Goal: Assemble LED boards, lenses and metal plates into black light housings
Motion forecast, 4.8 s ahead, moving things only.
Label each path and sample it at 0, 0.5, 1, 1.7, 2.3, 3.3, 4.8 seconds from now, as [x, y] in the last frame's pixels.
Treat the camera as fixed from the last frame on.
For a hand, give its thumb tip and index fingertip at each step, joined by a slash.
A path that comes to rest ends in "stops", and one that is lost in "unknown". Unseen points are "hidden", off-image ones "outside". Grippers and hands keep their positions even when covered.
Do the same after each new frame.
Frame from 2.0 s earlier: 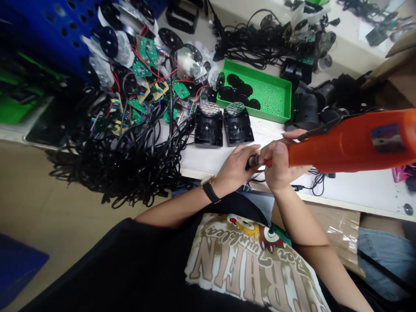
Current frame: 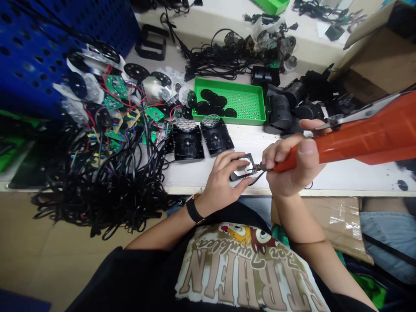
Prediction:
orange electric screwdriver: [358, 139] [333, 137] [314, 131] [308, 130] [295, 123] [246, 38] [246, 38]
left hand: [249, 176]/[250, 166] [244, 174]/[243, 173] [241, 176]/[245, 175] [242, 177]/[245, 175] [239, 175]/[244, 174] [241, 171]/[245, 172] [242, 168]/[244, 172]
right hand: [304, 140]/[302, 129] [272, 144]/[276, 136] [259, 141]/[264, 139] [256, 140]/[260, 143] [254, 136]/[258, 137] [250, 167]/[250, 166] [254, 169]/[253, 165]

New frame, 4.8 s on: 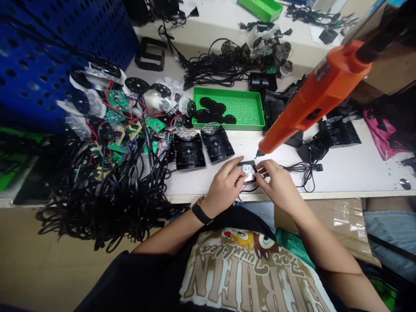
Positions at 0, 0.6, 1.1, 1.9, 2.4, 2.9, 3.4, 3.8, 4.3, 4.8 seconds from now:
silver-white metal LED plate: [248, 172] [245, 172] [244, 174] [227, 185] [231, 189] [228, 183] [233, 174] [232, 178] [222, 170] [223, 171]
small round silver motor: [247, 169] [225, 169] [222, 174] hidden hidden hidden hidden hidden hidden hidden
clear plastic multi-lens: hidden hidden hidden hidden [232, 191] hidden hidden hidden [227, 187] [230, 175]
left hand: [244, 174]/[246, 178] [228, 175]/[224, 178] [221, 177]/[219, 181] [234, 197]/[223, 176] [234, 199]/[228, 169] [236, 191]/[232, 157] [232, 177]/[244, 166] [227, 172]/[240, 167] [218, 167]/[228, 155] [220, 172]/[229, 152]
right hand: [256, 174]/[254, 171] [248, 178]/[252, 168] [249, 175]/[255, 173] [241, 188]/[243, 178] [241, 194]/[230, 181] [233, 199]/[229, 168] [230, 196]/[232, 170] [234, 195]/[228, 195] [233, 207]/[224, 214] [241, 179]/[239, 173]

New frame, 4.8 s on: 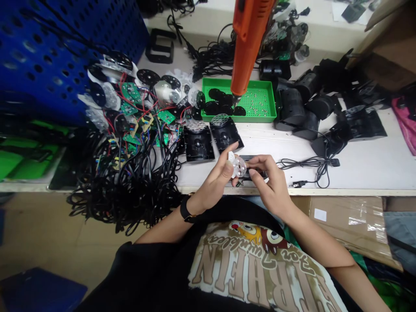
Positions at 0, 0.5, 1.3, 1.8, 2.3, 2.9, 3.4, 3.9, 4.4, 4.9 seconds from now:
orange electric screwdriver: [248, 39] [248, 39] [248, 39] [248, 39] [248, 39] [248, 39] [248, 39] [248, 39] [276, 43] [307, 160]
silver-white metal LED plate: [232, 163] [242, 165] [248, 164] [243, 165] [243, 166] [228, 168] [225, 166] [227, 164] [221, 165] [226, 168]
clear plastic multi-lens: [239, 166] [233, 170] [230, 173] [227, 175] hidden hidden hidden hidden hidden hidden
left hand: [229, 163]/[239, 144] [249, 182]/[238, 147] [243, 177]/[241, 175] [251, 182]/[242, 152] [249, 183]/[239, 157] [237, 169]/[229, 160] [235, 165]/[227, 160] [231, 162]/[229, 157] [225, 160]/[224, 156] [230, 163]/[230, 158]
right hand: [251, 171]/[249, 165] [247, 171]/[244, 156] [250, 177]/[261, 162] [249, 175]/[254, 158] [250, 170]/[253, 156] [238, 167]/[232, 161] [239, 171]/[233, 170] [242, 167]/[239, 163] [242, 91]/[268, 64] [276, 155]/[265, 155]

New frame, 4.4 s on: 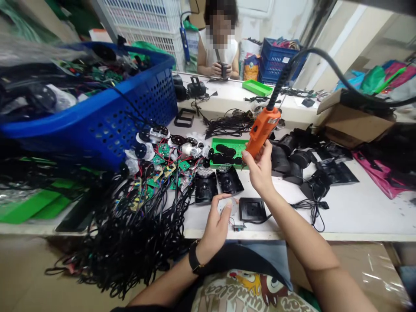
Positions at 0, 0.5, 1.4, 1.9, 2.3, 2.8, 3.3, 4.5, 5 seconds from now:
orange electric screwdriver: [262, 132] [292, 202] [281, 210] [288, 213] [288, 213] [291, 205] [292, 212] [257, 133] [257, 133]
right hand: [243, 154]/[259, 139] [268, 199]/[262, 198] [258, 207]/[255, 206] [259, 209]/[258, 212] [256, 208]/[253, 214] [264, 204]/[257, 207] [254, 208]/[251, 215] unknown

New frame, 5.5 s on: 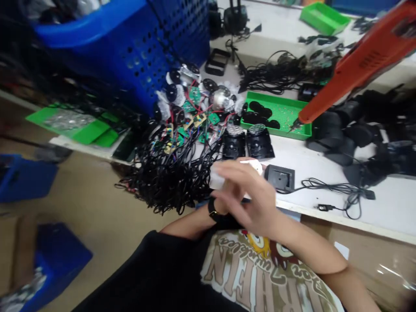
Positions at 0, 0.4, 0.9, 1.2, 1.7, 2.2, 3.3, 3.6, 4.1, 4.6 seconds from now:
silver-white metal LED plate: [253, 166] [266, 177] [287, 170] [281, 183] [257, 185] [275, 201] [297, 178] [291, 179] [283, 176] [279, 179]
clear plastic multi-lens: hidden hidden [263, 168] [245, 160] [240, 185] [263, 172] hidden hidden hidden hidden
left hand: [251, 160]/[257, 162] [260, 162]/[268, 165] [259, 156]/[264, 161] [255, 161]/[251, 156] [259, 195]/[251, 180] [265, 167]/[270, 168] [274, 189]/[280, 182] [278, 197]/[276, 184] [271, 196]/[281, 190] [259, 175]/[264, 170]
right hand: [214, 194]/[206, 177] [274, 178]/[273, 167] [296, 169]/[293, 167] [288, 182]/[286, 177] [263, 188]/[260, 178] [274, 206]/[274, 203] [301, 180]/[304, 173] [296, 180]/[296, 173] [287, 177]/[284, 171] [288, 182]/[278, 179]

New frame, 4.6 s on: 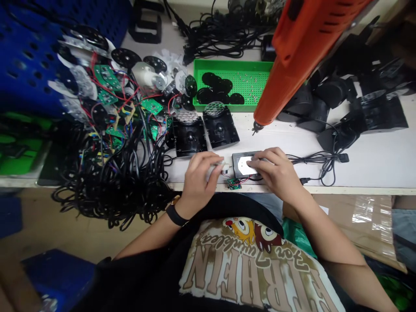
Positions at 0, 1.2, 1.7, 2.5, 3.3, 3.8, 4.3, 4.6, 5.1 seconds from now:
orange electric screwdriver: [302, 52] [302, 52] [302, 52] [302, 52] outside [321, 67] stops
black rectangular holder: [247, 166] [247, 166] [247, 166] [249, 165] [231, 163] [227, 152] [229, 148] [231, 149] [231, 151]
silver-white metal LED plate: [247, 166] [249, 165] [252, 164] [250, 165] [233, 164] [230, 156] [232, 155] [234, 156] [235, 158]
small round silver motor: [219, 166] [226, 163] [245, 160] [248, 162] [241, 163] [240, 159] [240, 160] stops
small green circuit board with wires: [234, 184] [234, 184] [234, 184] hidden [228, 183] [222, 180] [225, 181] hidden hidden
black perforated disc: hidden hidden hidden hidden hidden hidden [202, 93] [200, 89] [229, 92]
left hand: [221, 167]/[226, 161] [232, 173]/[225, 159] [249, 164]/[258, 163] [244, 166]/[255, 154] [238, 178]/[227, 140] [227, 169]/[220, 136] [228, 172]/[222, 141] [229, 174]/[225, 143] [232, 175]/[227, 144]
right hand: [256, 167]/[246, 166] [261, 178]/[253, 170] [261, 176]/[256, 172] [259, 176]/[255, 171] [226, 41]/outside [218, 99]/[205, 85] [224, 92]/[204, 100] [216, 97]/[207, 99] [243, 96]/[239, 98]

